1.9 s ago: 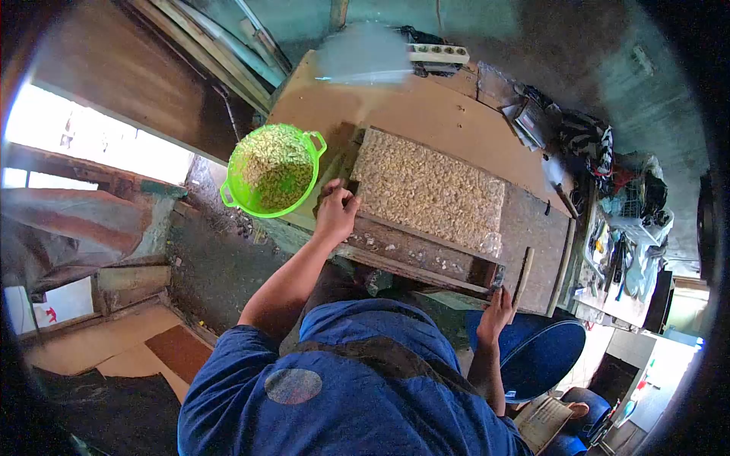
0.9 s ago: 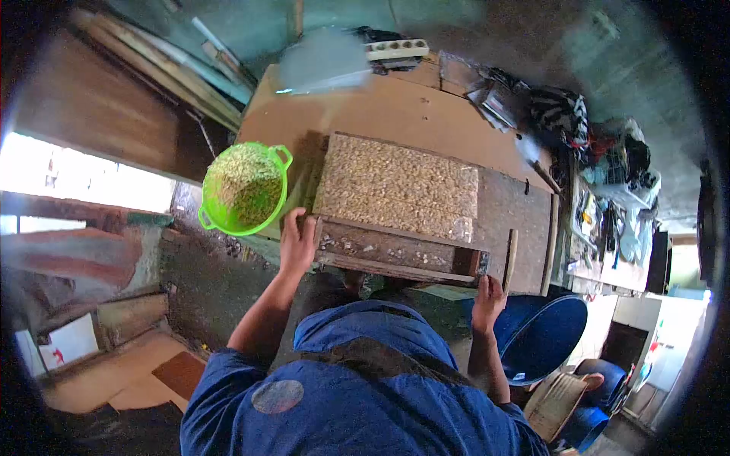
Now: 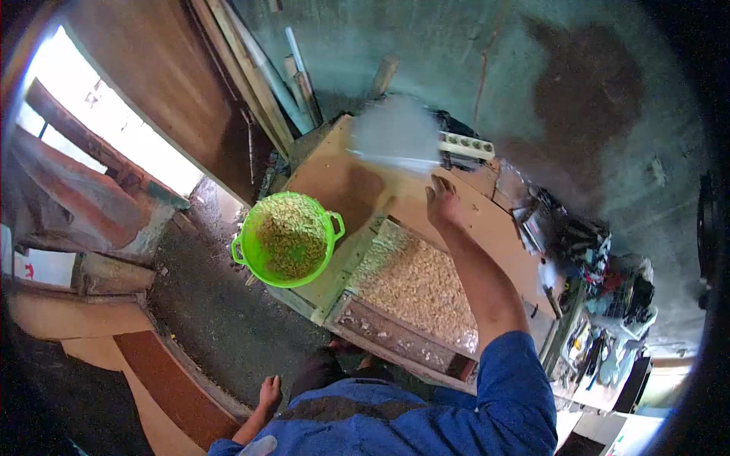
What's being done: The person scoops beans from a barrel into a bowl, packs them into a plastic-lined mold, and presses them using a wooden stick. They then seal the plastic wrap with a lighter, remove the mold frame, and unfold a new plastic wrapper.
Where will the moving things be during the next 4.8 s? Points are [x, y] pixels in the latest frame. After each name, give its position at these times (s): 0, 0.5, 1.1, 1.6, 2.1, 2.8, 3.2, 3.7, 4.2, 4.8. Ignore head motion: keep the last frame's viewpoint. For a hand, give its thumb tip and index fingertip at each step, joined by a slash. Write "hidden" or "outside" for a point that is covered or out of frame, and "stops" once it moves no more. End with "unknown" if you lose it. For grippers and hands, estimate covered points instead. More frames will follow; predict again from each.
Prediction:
clear plastic sheet: hidden [390, 133] [403, 122] [389, 335] [429, 375] [418, 374] [410, 364] [419, 387] [424, 385] [429, 367]
left hand: [278, 377]/[278, 378] [283, 381]/[283, 381] [286, 353]/[284, 349] [385, 402]/[378, 380] [436, 422]/[432, 414] [412, 392]/[411, 394] [419, 411]/[419, 375] [409, 396]/[429, 373] [387, 348]/[392, 342] [347, 354]/[360, 349]
right hand: [428, 189]/[433, 178] [406, 159]/[408, 159] [441, 97]/[441, 93] [405, 356]/[406, 350] [438, 390]/[441, 383] [421, 410]/[427, 393] [425, 400]/[428, 393] [427, 402]/[427, 390] [468, 397]/[475, 389] [474, 407]/[478, 402]

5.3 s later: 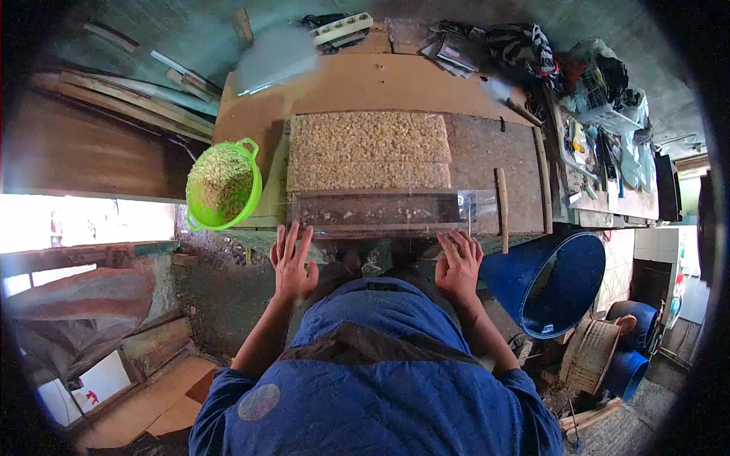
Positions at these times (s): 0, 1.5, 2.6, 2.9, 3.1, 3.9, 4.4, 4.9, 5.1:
clear plastic sheet: [390, 212] [387, 211] [379, 210] [372, 211] [358, 208] [356, 211] [360, 210] stops
left hand: [310, 262]/[309, 228] [321, 258]/[307, 225] [334, 236]/[320, 211] [332, 238]/[318, 215] [306, 236]/[291, 213] [288, 225]/[284, 212] [290, 215]/[287, 202] [289, 214]/[285, 197] [292, 220]/[287, 199]
right hand: [445, 256]/[441, 234] [443, 251]/[456, 225] [425, 223]/[442, 207] [405, 224]/[419, 206] [358, 237]/[365, 215] [314, 236]/[318, 214] [310, 239]/[311, 212] [309, 236]/[308, 212] [307, 232]/[305, 211]

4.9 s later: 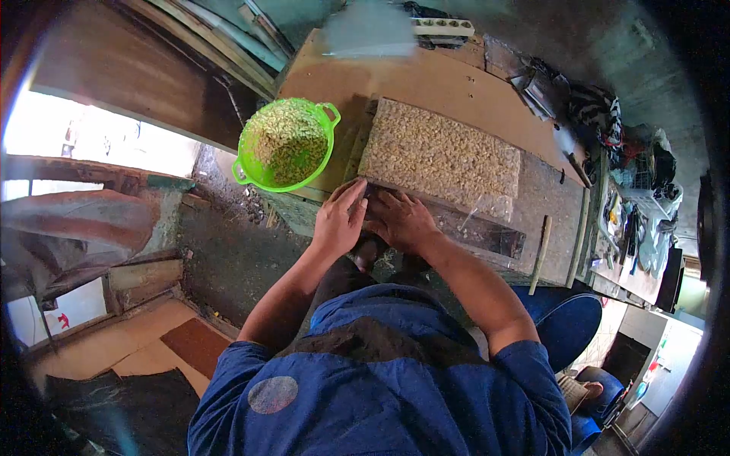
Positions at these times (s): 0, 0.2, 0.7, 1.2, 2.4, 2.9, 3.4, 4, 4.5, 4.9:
left hand: [363, 200]/[363, 181] [365, 208]/[365, 185] [408, 239]/[414, 216] [416, 231]/[403, 205] [489, 263]/[494, 242] [489, 264]/[493, 244] [488, 263]/[488, 241] [491, 262]/[495, 244] [487, 261]/[498, 243] [492, 265]/[498, 243]
right hand: [370, 227]/[372, 202] [369, 222]/[371, 200] [412, 239]/[416, 218] [462, 240]/[473, 227] [539, 266]/[537, 257] [527, 244]/[542, 236] [523, 254]/[528, 249] [525, 247]/[539, 233] stops

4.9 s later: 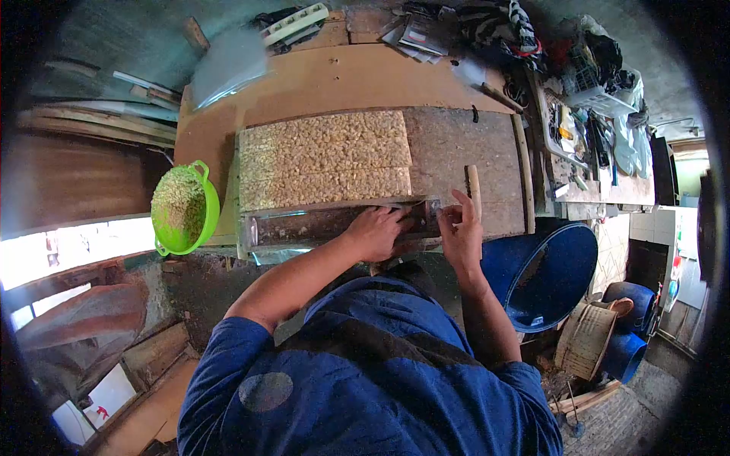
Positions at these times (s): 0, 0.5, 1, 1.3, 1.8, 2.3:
clear plastic sheet: [340, 228] [339, 225] [333, 226] [328, 225] [323, 227] [331, 226]
left hand: [407, 248]/[410, 221] [365, 254]/[360, 228] [301, 246]/[290, 215] [281, 243]/[259, 212] [277, 245]/[248, 212] [281, 243]/[252, 208]
right hand: [441, 214]/[453, 194] [384, 245]/[387, 230] [376, 233]/[392, 199] [381, 230]/[404, 196] [398, 227]/[425, 196] [471, 232]/[482, 217]

